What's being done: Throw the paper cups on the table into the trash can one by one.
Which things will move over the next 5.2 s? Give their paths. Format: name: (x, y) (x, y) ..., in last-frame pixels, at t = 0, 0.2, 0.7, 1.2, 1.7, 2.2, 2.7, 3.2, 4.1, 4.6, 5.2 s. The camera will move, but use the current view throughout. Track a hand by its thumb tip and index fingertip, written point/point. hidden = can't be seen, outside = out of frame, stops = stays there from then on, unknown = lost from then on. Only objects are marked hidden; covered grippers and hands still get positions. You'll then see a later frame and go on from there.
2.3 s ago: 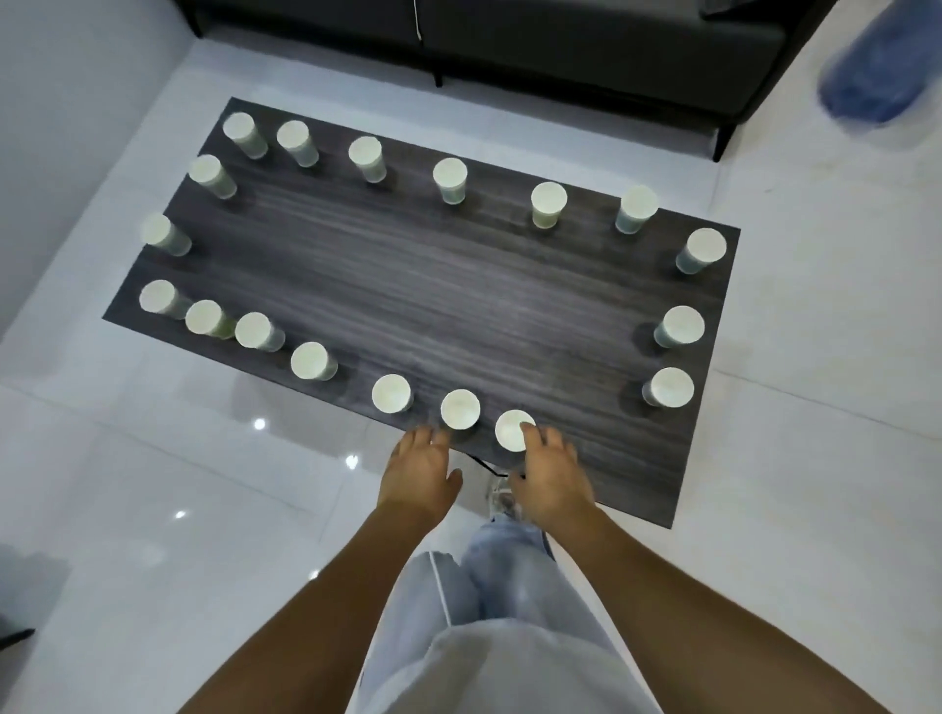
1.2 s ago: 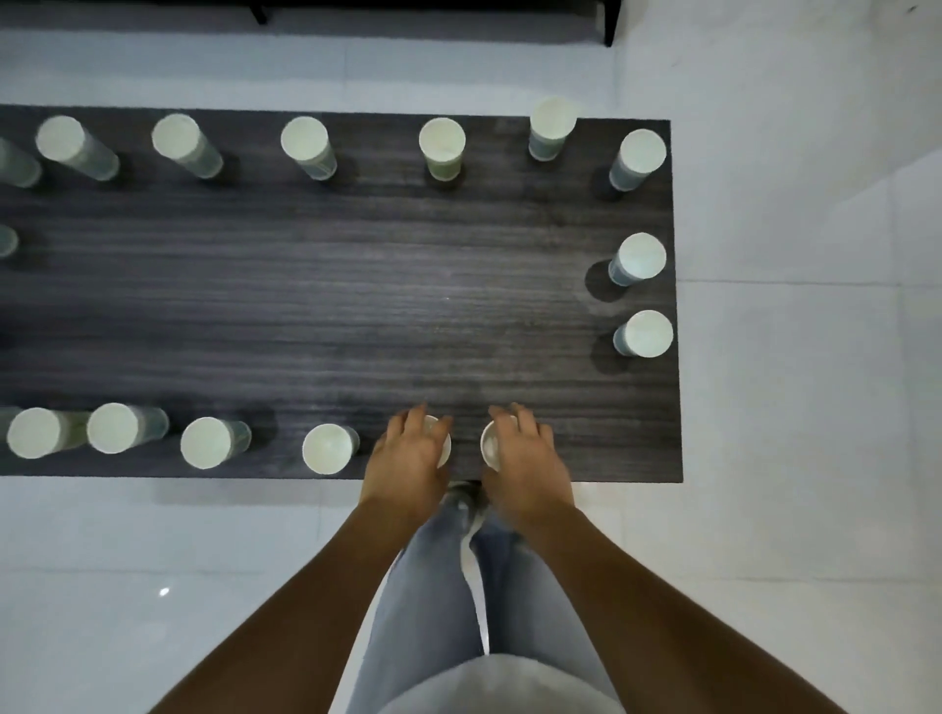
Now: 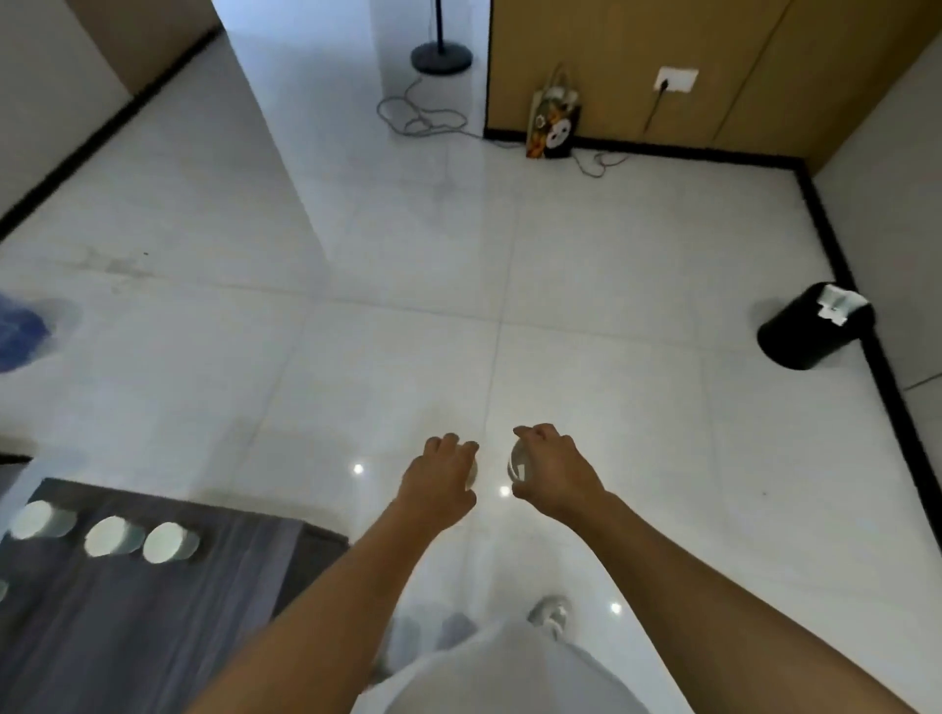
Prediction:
white paper cup: (471, 470) (608, 420) (825, 344) outside outside outside (892, 240) (846, 285) (833, 294) stops
white paper cup: (518, 464) (667, 432) (880, 373) outside outside outside (918, 251) (863, 292) (854, 300) stops
left hand: (467, 487)/(470, 441) (614, 432)/(616, 391) (834, 345)/(844, 321) outside outside outside (907, 233)/(897, 223) (858, 280)/(849, 271) (863, 267)/(853, 255) (923, 213)/(900, 204) outside/(930, 269)
right hand: (515, 482)/(517, 424) (666, 449)/(670, 398) (874, 378)/(893, 349) outside outside outside (924, 248)/(927, 240) (867, 288)/(869, 280) (873, 280)/(875, 268) (941, 222)/(929, 204) outside/(934, 233)

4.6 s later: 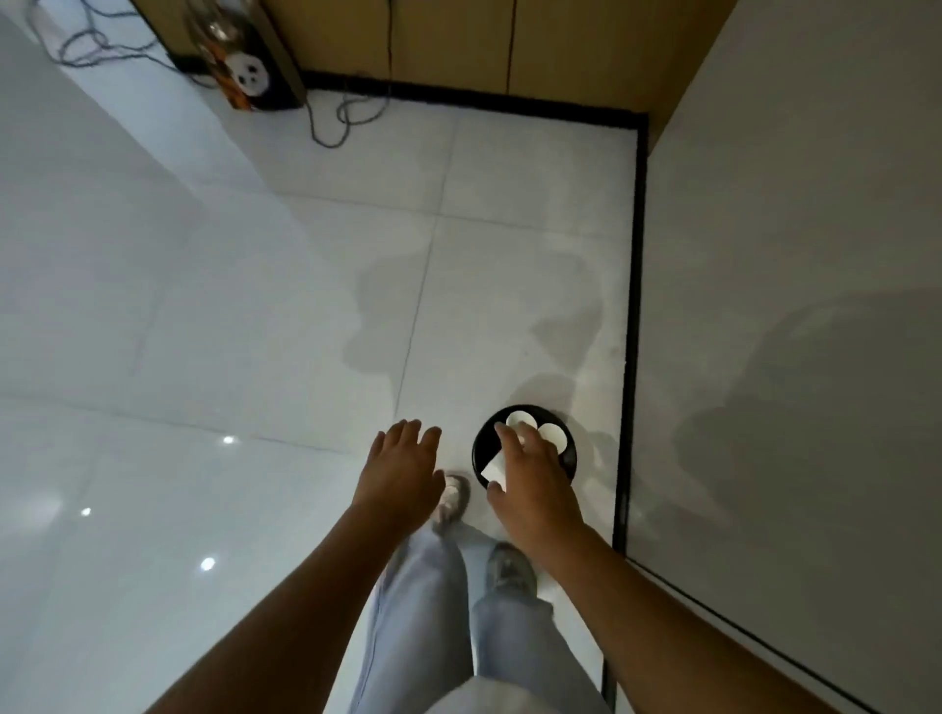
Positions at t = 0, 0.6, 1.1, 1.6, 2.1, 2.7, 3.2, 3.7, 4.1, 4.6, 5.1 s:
left hand: (444, 460)/(437, 415) outside outside unknown
right hand: (490, 473)/(498, 416) outside outside outside outside unknown

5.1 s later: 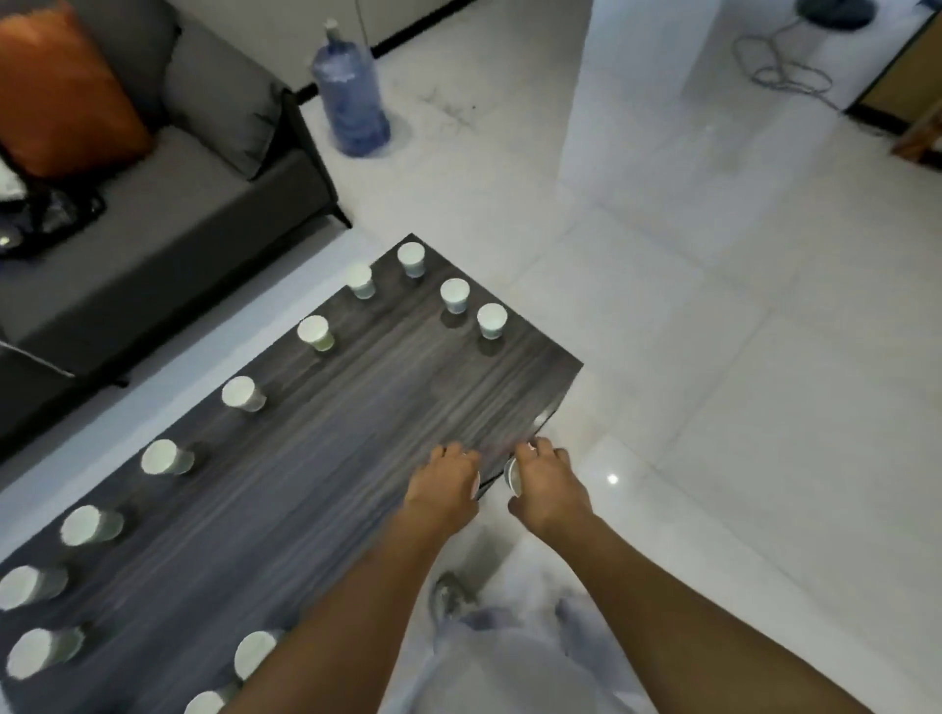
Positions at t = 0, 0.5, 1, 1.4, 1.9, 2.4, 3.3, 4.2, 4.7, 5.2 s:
white paper cup: (474, 483) (816, 481) outside outside outside outside outside outside stops
white paper cup: (515, 476) (886, 515) outside outside outside outside outside outside outside outside
left hand: (471, 493)/(472, 458) (821, 499)/(821, 448) outside outside outside outside outside outside outside outside
right hand: (510, 495)/(513, 448) (896, 541)/(893, 483) outside outside outside outside outside outside outside outside

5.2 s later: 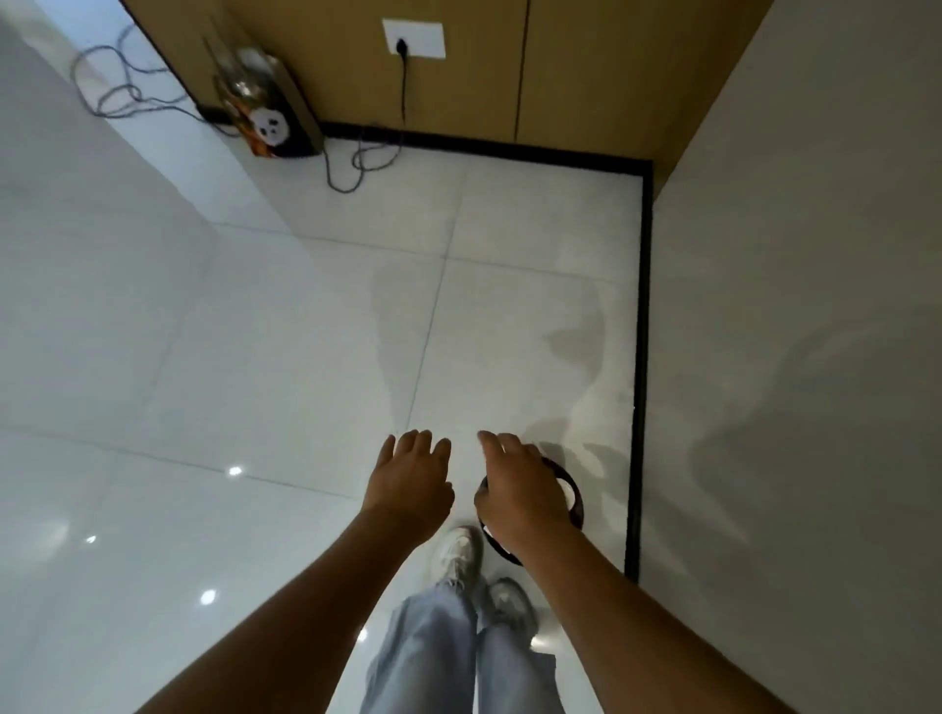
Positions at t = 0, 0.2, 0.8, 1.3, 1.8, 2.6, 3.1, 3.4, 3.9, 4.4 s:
left hand: (453, 470)/(446, 425) (321, 553)/(304, 499) outside outside unknown
right hand: (482, 477)/(481, 422) (357, 542)/(337, 474) outside outside unknown

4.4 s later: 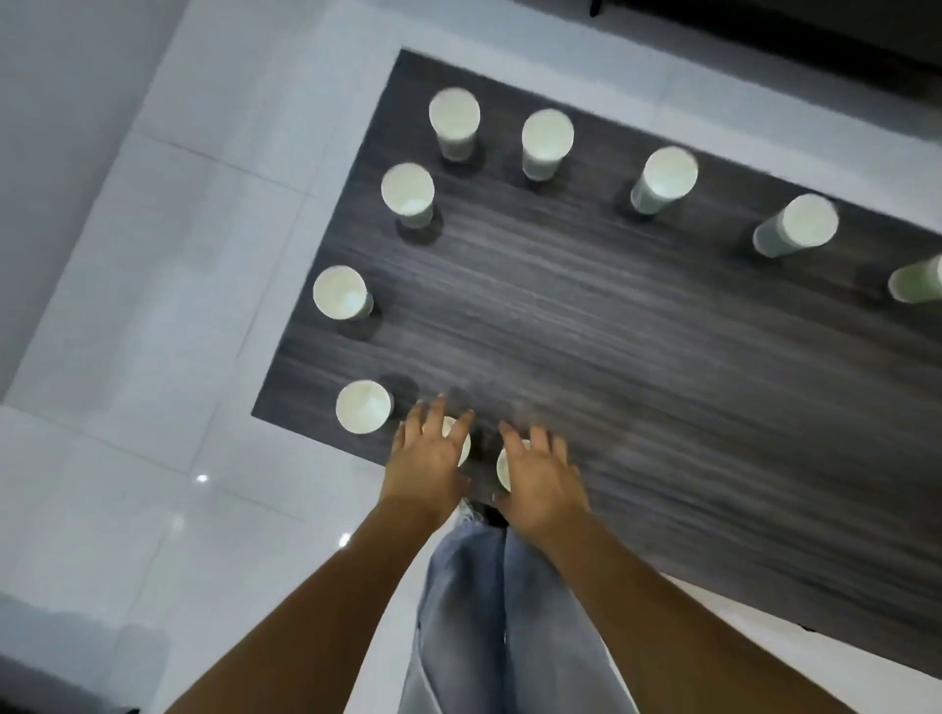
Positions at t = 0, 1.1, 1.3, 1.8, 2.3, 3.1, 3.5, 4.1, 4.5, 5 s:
white and green paper cup: (455, 440) (584, 566) (688, 713) outside outside hidden hidden outside outside outside
white paper cup: (511, 467) (697, 623) outside outside outside outside outside outside outside outside
left hand: (464, 464)/(468, 400) (577, 618)/(625, 518) outside/(748, 664) outside outside unknown
right hand: (498, 489)/(503, 415) (678, 676)/(714, 584) outside outside outside outside unknown

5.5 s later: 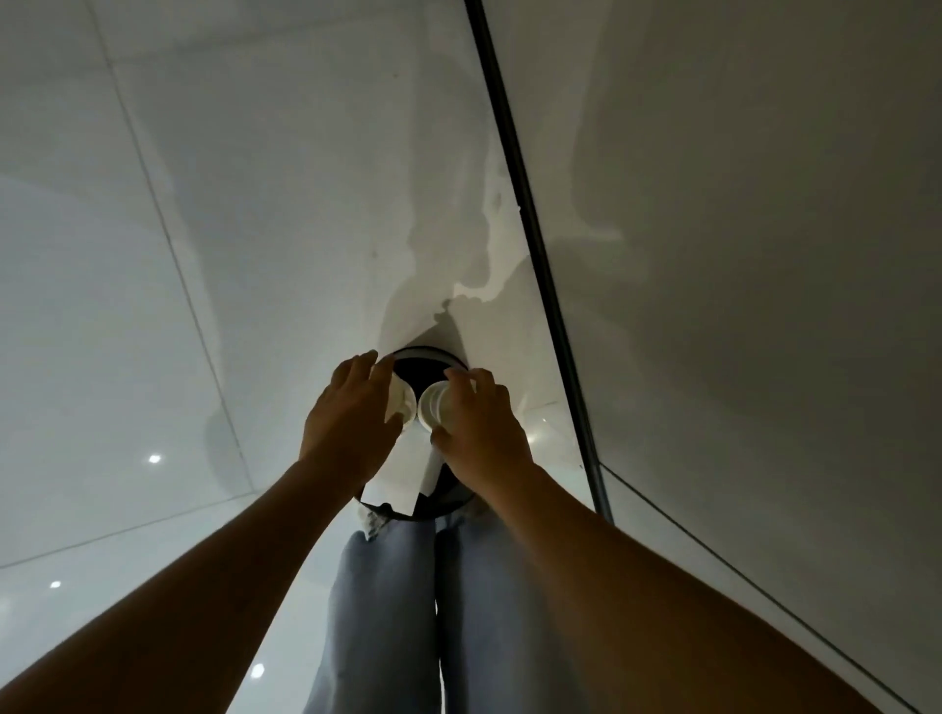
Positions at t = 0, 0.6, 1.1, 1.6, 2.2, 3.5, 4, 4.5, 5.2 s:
left hand: (401, 416)/(386, 351) (393, 439)/(377, 369) outside unknown
right hand: (432, 423)/(449, 362) (421, 432)/(431, 364) outside unknown

